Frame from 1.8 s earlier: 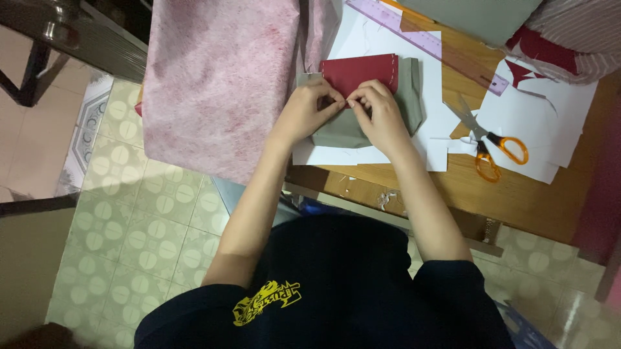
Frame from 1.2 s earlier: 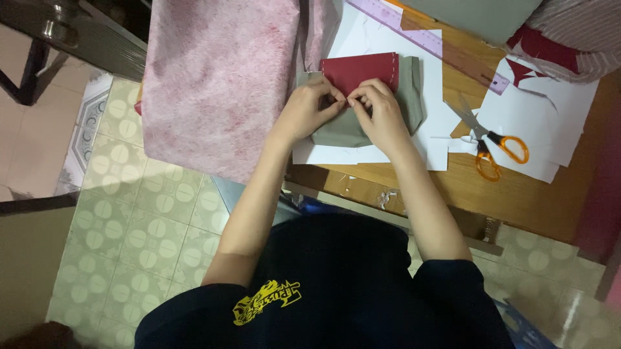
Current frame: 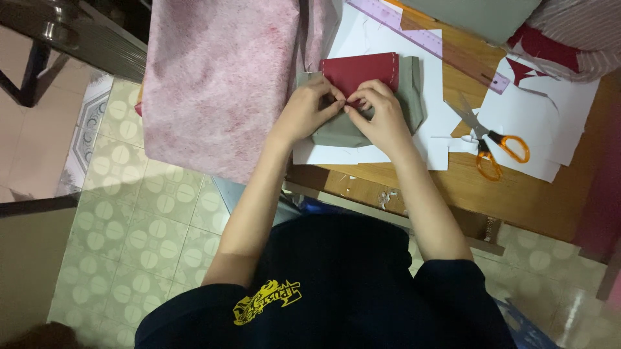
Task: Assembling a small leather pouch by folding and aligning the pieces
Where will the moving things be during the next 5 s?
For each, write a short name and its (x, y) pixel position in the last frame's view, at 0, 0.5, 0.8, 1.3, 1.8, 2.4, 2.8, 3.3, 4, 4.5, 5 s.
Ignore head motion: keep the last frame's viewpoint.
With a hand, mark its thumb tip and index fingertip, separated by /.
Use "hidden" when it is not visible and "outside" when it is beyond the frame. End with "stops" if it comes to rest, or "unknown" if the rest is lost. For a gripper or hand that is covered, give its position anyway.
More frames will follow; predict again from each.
grey leather pouch body: (353, 122) (354, 120) (355, 121) (354, 119) (354, 120) (352, 120) (352, 121) (351, 119) (359, 113) (363, 110) (382, 99)
red leather flap with white stitching: (359, 74) (359, 73) (359, 74) (358, 76) (358, 74) (358, 74) (358, 75) (358, 76) (367, 77) (373, 76) (407, 62)
left hand: (344, 105)/(342, 100) (345, 103)/(343, 98) (345, 104)/(343, 101) (346, 107)/(345, 99) (349, 104)/(347, 101) (349, 106)/(347, 103) (347, 107)/(348, 97) (345, 105)/(345, 97) (346, 105)/(341, 50) (343, 101)/(342, 68) (352, 29)/outside
right hand: (349, 108)/(350, 100) (351, 105)/(350, 102) (352, 101)/(352, 98) (354, 96)/(353, 95) (355, 95)/(358, 93) (351, 96)/(354, 100) (353, 95)/(354, 99) (354, 98)/(352, 97) (388, 79)/(385, 81) (408, 83)/(463, 46) (423, 86)/(452, 69)

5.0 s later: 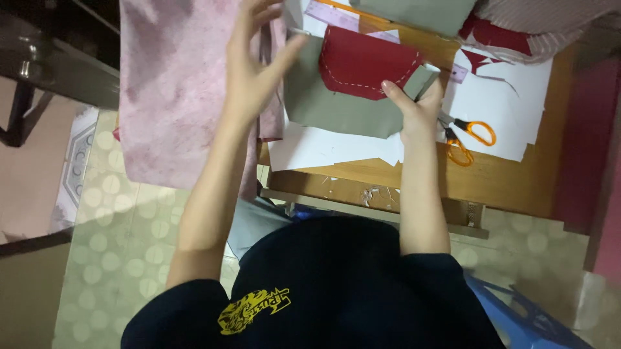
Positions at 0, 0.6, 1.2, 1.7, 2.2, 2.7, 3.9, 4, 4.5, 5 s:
grey leather pouch body: (349, 101) (342, 105) (285, 58) (305, 87) (339, 118) (343, 129) (334, 124) stops
red leather flap with white stitching: (367, 64) (355, 71) (242, 24) (270, 55) (340, 97) (354, 118) (345, 104) (343, 104) (339, 105) (335, 102)
left hand: (303, 38)/(276, 1) (323, 90)/(318, 71) (248, 62)/(254, 65) (264, 81)/(254, 76) (324, 122)/(298, 101) (325, 133)/(316, 123) (325, 124)/(317, 113) (325, 122)/(316, 112) (324, 122)/(314, 110) (328, 115)/(315, 105)
right hand: (385, 84)/(410, 66) (369, 92)/(399, 69) (460, 130)/(458, 119) (426, 134)/(424, 133) (421, 134)/(420, 133) (404, 157)/(419, 142) (352, 98)/(343, 92) (350, 96)/(343, 93) (348, 93)/(345, 90) (344, 93)/(335, 78)

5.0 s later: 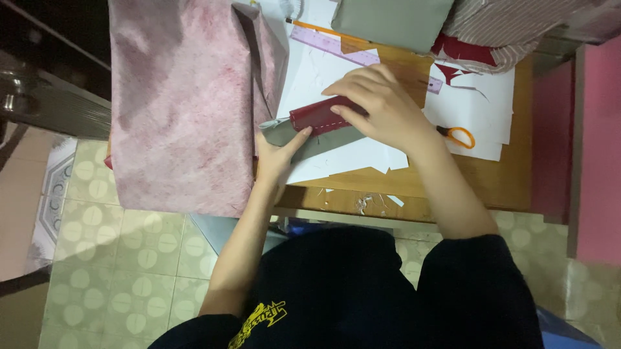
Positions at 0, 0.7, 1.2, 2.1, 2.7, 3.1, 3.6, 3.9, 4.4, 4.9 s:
grey leather pouch body: (330, 136) (329, 145) (332, 145) (331, 157) (332, 162) (326, 161) (330, 159) stops
red leather flap with white stitching: (326, 115) (329, 117) (351, 117) (358, 132) (361, 136) (360, 138) (355, 133) (354, 128) (351, 131) (343, 135)
plain red leather flap: hidden hidden (303, 119) (309, 137) (304, 144) (301, 140) (294, 139) stops
left hand: (319, 129)/(305, 119) (309, 132)/(288, 122) (311, 133)/(289, 124) (310, 141)/(307, 119) (275, 136)/(278, 116) (295, 139)/(296, 124) (279, 138)/(280, 122) (295, 140)/(283, 113) (311, 142)/(298, 122) (311, 140)/(299, 125)
right hand: (335, 107)/(326, 93) (367, 121)/(382, 89) (372, 104)/(369, 93) (380, 117)/(371, 109) (383, 120)/(376, 111) (380, 124)/(374, 111) (369, 142)/(366, 116) (375, 138)/(370, 120) (372, 145)/(371, 127) (350, 145)/(343, 127)

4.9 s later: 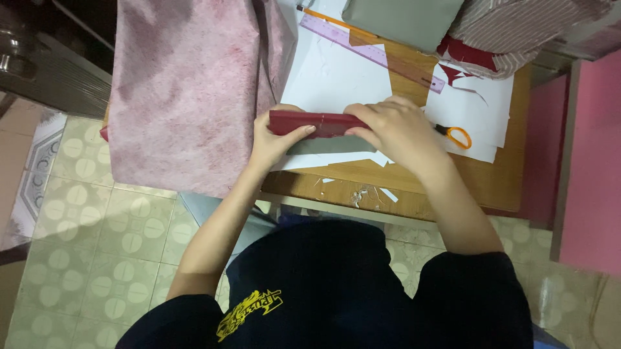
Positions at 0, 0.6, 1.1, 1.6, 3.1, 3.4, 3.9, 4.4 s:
red leather flap with white stitching: (347, 124) (385, 121) (366, 122) (377, 122) (380, 118) (380, 121) (380, 117) (380, 116)
plain red leather flap: (296, 122) (306, 121) (309, 122) (315, 122) (321, 120) (323, 121) (326, 116) (327, 109)
left hand: (313, 128)/(303, 112) (301, 124)/(290, 108) (306, 127)/(298, 109) (309, 127)/(305, 112) (308, 122)/(297, 98) (306, 126)/(300, 110) (310, 118)/(299, 103) (315, 115)/(301, 105)
right hand: (353, 134)/(348, 116) (391, 135)/(387, 115) (354, 136)/(349, 110) (372, 137)/(367, 113) (363, 124)/(380, 91) (367, 132)/(381, 110) (364, 129)/(376, 105) (360, 127)/(377, 110)

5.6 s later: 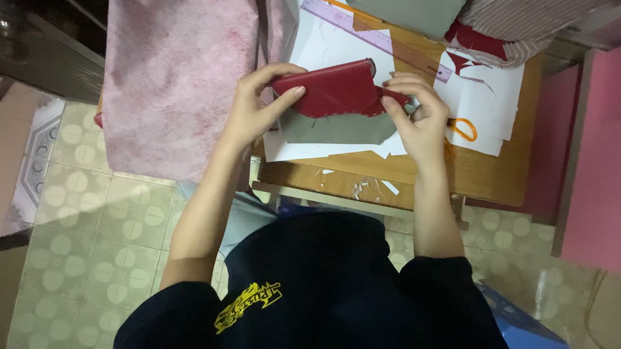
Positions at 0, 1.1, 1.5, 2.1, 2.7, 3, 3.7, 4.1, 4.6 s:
grey leather pouch body: (338, 127) (338, 125) (338, 126) (338, 127) (338, 123) (340, 123) (340, 124) (338, 134) (349, 137)
red leather flap with white stitching: (384, 100) (372, 102) (379, 86) (382, 94) (385, 91) (385, 86) (380, 105) (377, 117) (373, 104)
plain red leather flap: (327, 89) (315, 78) (324, 82) (328, 79) (330, 73) (328, 75) (316, 96) (323, 102) (315, 102)
left hand: (302, 88)/(304, 76) (287, 83)/(282, 69) (301, 88)/(291, 69) (305, 82)/(308, 69) (307, 77)/(307, 62) (305, 80)/(305, 63) (312, 103)/(310, 90) (310, 106)/(308, 97) (302, 100)/(304, 89)
right hand: (384, 95)/(388, 91) (376, 100)/(380, 90) (392, 99)/(402, 90) (388, 96)/(394, 86) (372, 108)/(392, 77) (391, 93)/(395, 85) (383, 116)/(412, 91) (371, 122)/(375, 120) (382, 113)/(379, 107)

